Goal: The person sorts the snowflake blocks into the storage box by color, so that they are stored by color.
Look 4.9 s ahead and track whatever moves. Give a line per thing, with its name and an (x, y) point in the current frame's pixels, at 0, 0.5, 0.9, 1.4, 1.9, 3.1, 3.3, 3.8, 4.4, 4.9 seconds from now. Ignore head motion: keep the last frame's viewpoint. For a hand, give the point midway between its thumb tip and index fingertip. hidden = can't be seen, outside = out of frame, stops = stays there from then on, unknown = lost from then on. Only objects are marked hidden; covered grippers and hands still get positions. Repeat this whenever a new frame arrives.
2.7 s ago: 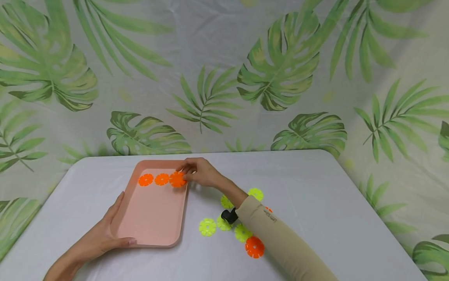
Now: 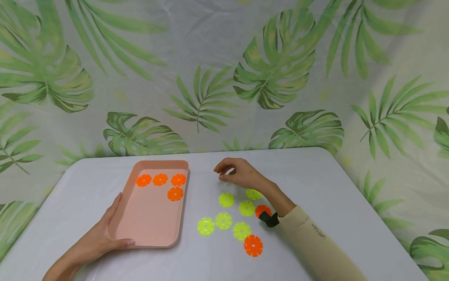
orange snowflake block: (263, 212) (263, 212) (263, 212) (263, 212) (263, 212) (263, 211) (261, 207) (252, 202) (236, 192) (223, 187)
right hand: (220, 175) (239, 180) (250, 187) (259, 193) (266, 202) (267, 211) (265, 207) (254, 198) (238, 188) (226, 183)

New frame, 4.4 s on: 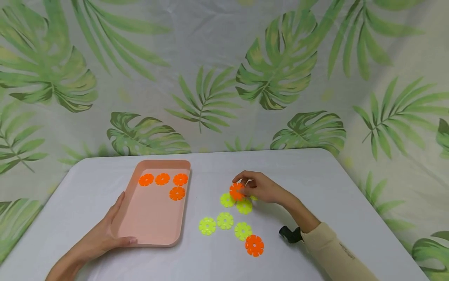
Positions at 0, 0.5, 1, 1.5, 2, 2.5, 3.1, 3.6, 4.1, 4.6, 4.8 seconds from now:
orange snowflake block: (238, 191) (225, 186) (214, 186) (204, 185) (191, 184) (176, 184) (162, 187) (161, 189) stops
right hand: (240, 188) (228, 183) (218, 182) (207, 182) (195, 182) (181, 182) (167, 184) (163, 186) (165, 185) (169, 180) (178, 176)

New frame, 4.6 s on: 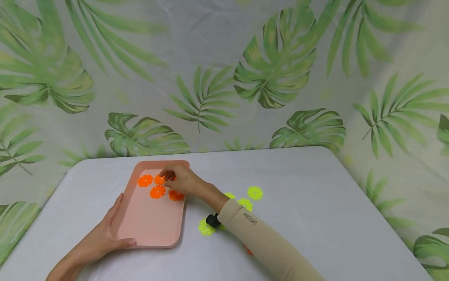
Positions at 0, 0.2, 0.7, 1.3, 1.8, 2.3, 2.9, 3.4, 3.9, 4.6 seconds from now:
orange snowflake block: (248, 251) (248, 251) (248, 251) (248, 251) (248, 251) (248, 251) (248, 251) (253, 243) (253, 240) (248, 225)
right hand: (167, 180) (177, 176) (195, 175) (218, 182) (231, 189) (241, 206) (253, 233) (255, 240) (258, 236) (249, 220)

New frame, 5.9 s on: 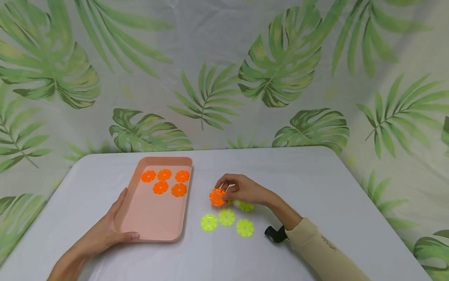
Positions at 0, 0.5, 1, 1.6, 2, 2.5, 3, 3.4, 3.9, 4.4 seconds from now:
orange snowflake block: (218, 197) (207, 193) (199, 187) (185, 185) (175, 183) (163, 183) (152, 183) (145, 185) (146, 187) (144, 189)
right hand: (223, 194) (212, 190) (205, 184) (192, 182) (182, 180) (170, 181) (158, 181) (152, 182) stops

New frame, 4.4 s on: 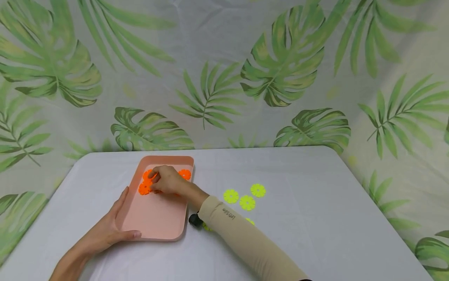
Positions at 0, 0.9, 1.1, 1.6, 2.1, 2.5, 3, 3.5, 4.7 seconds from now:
right hand: (154, 183) (179, 174) (189, 173) (210, 177) (222, 181) (228, 185) (231, 190) (233, 196) (225, 190)

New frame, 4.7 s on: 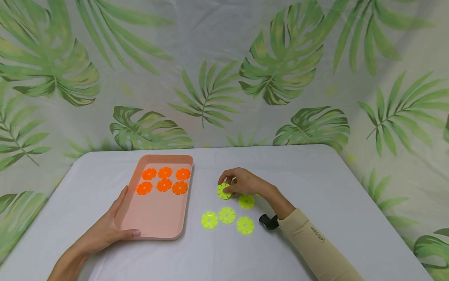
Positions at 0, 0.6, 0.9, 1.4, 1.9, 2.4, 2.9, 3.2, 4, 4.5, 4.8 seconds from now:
neon yellow snowflake block: (224, 191) (202, 184) (188, 183) (180, 186) (179, 193) (179, 196) (178, 201) stops
right hand: (225, 189) (204, 179) (192, 179) (184, 181) (184, 187) (184, 190) (184, 190) (187, 185) (205, 198) (209, 213) (211, 217)

